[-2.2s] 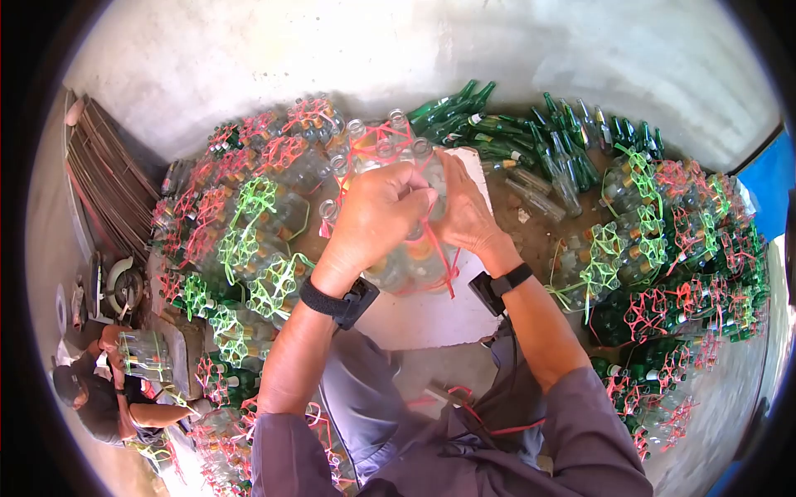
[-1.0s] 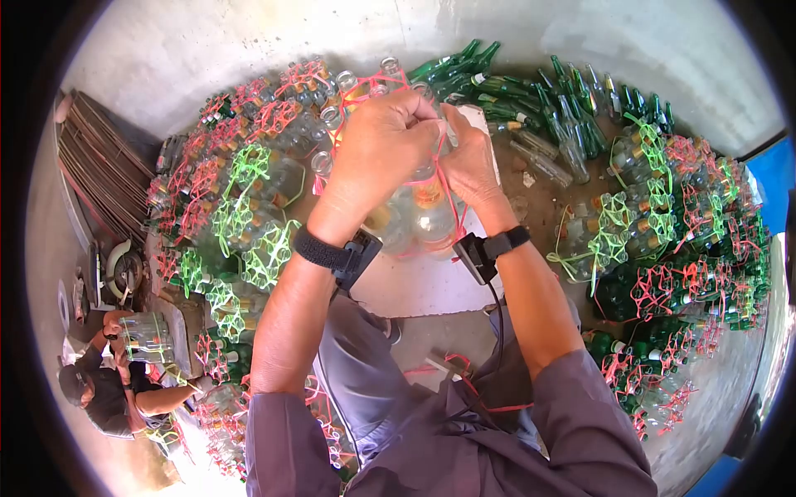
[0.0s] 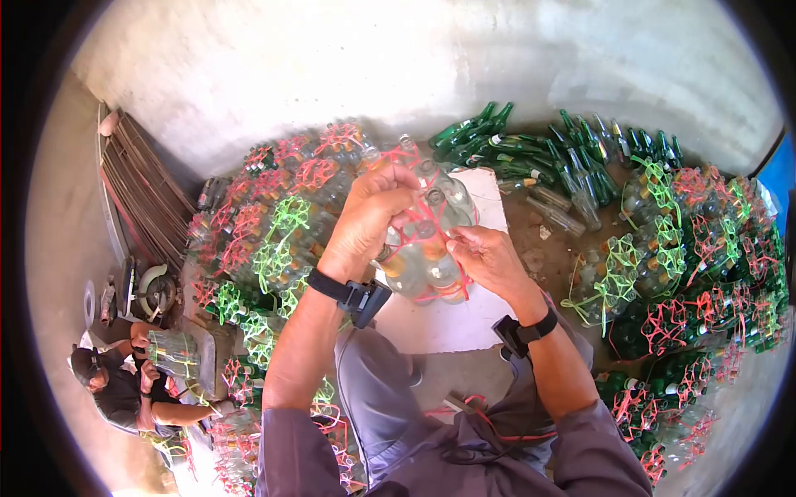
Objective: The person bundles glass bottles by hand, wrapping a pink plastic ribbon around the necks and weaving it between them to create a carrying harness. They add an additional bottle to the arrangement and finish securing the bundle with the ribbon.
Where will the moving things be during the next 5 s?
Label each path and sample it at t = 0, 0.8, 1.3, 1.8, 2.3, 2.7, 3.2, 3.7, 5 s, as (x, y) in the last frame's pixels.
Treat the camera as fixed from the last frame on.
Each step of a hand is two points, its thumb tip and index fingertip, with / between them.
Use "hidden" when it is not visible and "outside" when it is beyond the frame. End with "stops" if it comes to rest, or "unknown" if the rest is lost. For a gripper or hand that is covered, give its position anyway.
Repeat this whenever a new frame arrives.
pink plastic ribbon: (433, 220) (428, 219) (423, 217) (437, 223) (448, 220) (449, 213) (427, 198) (415, 195) (442, 213)
left hand: (413, 194)/(416, 186) (377, 198)/(378, 197) (370, 194)/(375, 192) (371, 200)/(382, 195) (405, 224)/(413, 209) (405, 219)/(410, 209) (409, 214)/(415, 211) (410, 211)/(413, 198) (414, 197)/(405, 210)
right hand: (453, 244)/(452, 235) (455, 223)/(455, 230) (449, 220)/(450, 231) (472, 226)/(475, 236) (484, 218)/(488, 229) (489, 206)/(497, 215) (429, 182)/(444, 186) (402, 178)/(417, 184) (436, 201)/(455, 187)

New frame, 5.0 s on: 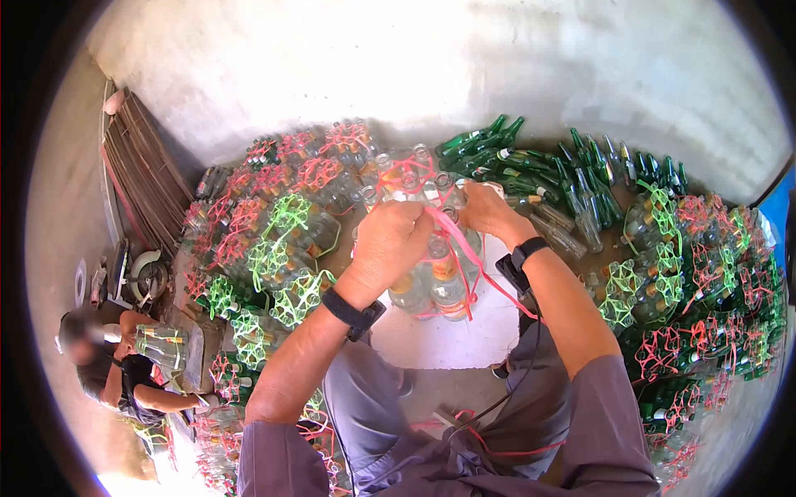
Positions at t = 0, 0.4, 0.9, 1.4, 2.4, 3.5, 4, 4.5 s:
bundle of clear glass bottles: (425, 239) (430, 250) (445, 264) (439, 267) (430, 267) (443, 248) (440, 267) (425, 287)
pink plastic ribbon: (454, 232) (452, 244) (462, 258) (456, 269) (423, 270) (454, 292) (429, 297) (424, 303)
left hand: (426, 214)/(415, 225) (418, 224)/(408, 232) (428, 248)/(433, 245) (416, 251)/(435, 239) (434, 278)/(425, 272) (437, 261)/(430, 268) (403, 264)/(400, 270) (389, 275)/(390, 276)
right hand: (444, 216)/(464, 202) (452, 230)/(483, 230) (469, 269)/(507, 275) (486, 277)/(515, 276) (420, 266)/(426, 266) (486, 225)/(488, 199) (480, 266)/(500, 255) (497, 295)/(516, 274)

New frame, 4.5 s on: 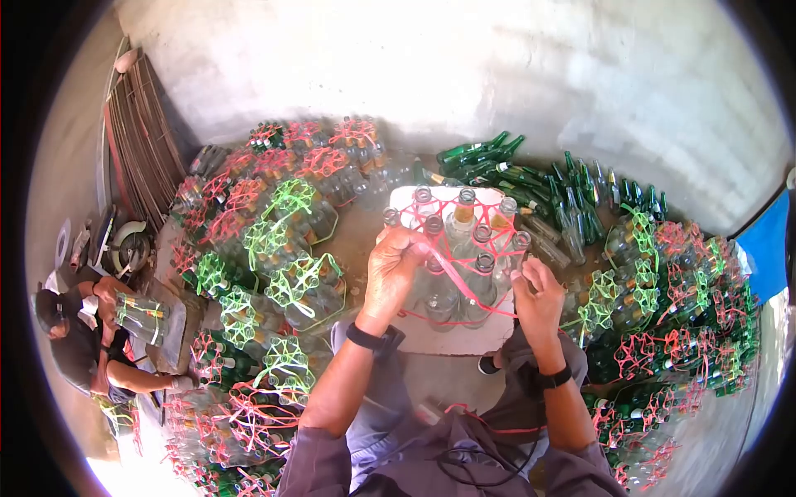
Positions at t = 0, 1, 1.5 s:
bundle of clear glass bottles: (453, 261) (440, 274) (440, 274)
pink plastic ribbon: (453, 273) (447, 244) (423, 238)
right hand: (509, 276)/(524, 261) (485, 260)/(488, 257) (449, 242)/(456, 242)

